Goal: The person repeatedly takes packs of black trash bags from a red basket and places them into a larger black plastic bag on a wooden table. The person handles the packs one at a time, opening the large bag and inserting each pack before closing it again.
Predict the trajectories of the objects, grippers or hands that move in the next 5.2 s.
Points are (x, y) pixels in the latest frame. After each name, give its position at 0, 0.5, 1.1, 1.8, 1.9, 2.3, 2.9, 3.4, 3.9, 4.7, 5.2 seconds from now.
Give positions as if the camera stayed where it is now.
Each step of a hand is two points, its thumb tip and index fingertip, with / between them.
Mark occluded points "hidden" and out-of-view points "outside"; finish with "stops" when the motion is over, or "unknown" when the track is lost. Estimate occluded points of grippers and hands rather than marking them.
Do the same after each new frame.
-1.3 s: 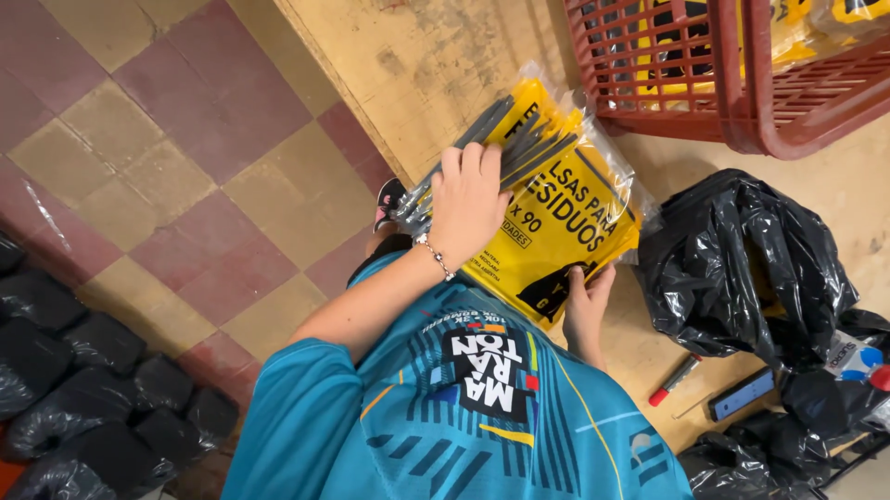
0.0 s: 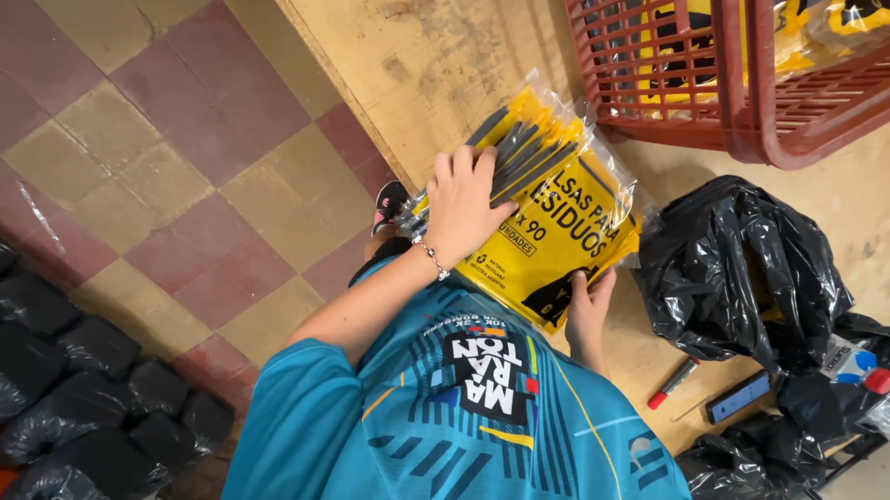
stack of yellow trash bag packs: (542, 215) (541, 209) (548, 226) (543, 230) (543, 230) (543, 230) (522, 226) (483, 277) (509, 264) (700, 315) (676, 320)
large black plastic bag: (741, 272) (741, 272) (741, 272) (719, 263) (702, 252) (749, 279) (756, 293) (756, 293) (756, 293) (756, 293) (781, 229)
left hand: (512, 209)/(492, 153) (513, 202)/(484, 139) (510, 182)/(476, 130) (746, 272)/(751, 272) (728, 255)/(725, 253) (688, 297)/(711, 272) (449, 251)/(436, 229) (405, 268)/(413, 253) (438, 248)/(442, 238) (758, 310)/(764, 270) (796, 230)/(825, 221)
right hand: (581, 273)/(604, 254) (577, 268)/(603, 256) (609, 240)/(577, 245) (771, 309)/(777, 311) (719, 311)/(762, 308) (703, 327)/(745, 325) (555, 211)/(579, 149) (520, 262)/(554, 210) (558, 230)/(567, 196) (673, 331)/(659, 307) (681, 346)/(658, 328)

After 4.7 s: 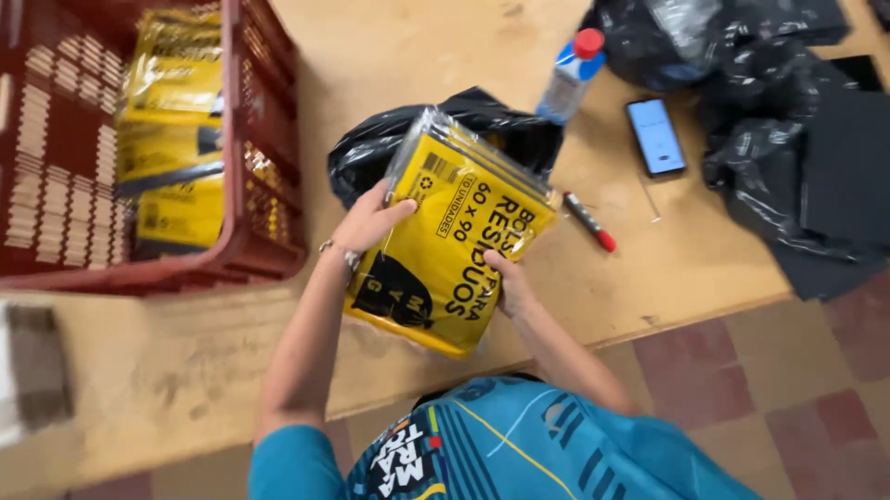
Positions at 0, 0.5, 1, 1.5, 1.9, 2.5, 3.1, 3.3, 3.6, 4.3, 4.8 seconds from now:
stack of yellow trash bag packs: (448, 236) (462, 248) (462, 214) (455, 190) (438, 172) (442, 152) (404, 155) (404, 143) (413, 133) (414, 147) (415, 161)
large black plastic bag: (403, 146) (446, 123) (446, 154) (440, 157) (436, 155) (450, 145) (430, 163) (427, 158) (443, 128) (451, 142) (423, 172)
left hand: (421, 211)/(407, 189) (446, 114)/(445, 89) (395, 219)/(394, 205) (453, 294)/(445, 282) (444, 250)/(421, 245) (457, 231)/(419, 232) (344, 157)/(333, 176) (293, 114)/(289, 116) (370, 68)/(348, 61) (354, 156)/(346, 152) (343, 313)/(358, 267)
right hand: (480, 248)/(474, 243) (500, 242)/(494, 248) (514, 194)/(506, 207) (479, 175)/(483, 186) (442, 210)/(475, 207) (571, 156)/(569, 165) (444, 185)/(420, 138) (456, 184)/(424, 146) (446, 190)/(424, 144) (559, 112)/(582, 100) (473, 221)/(441, 217)

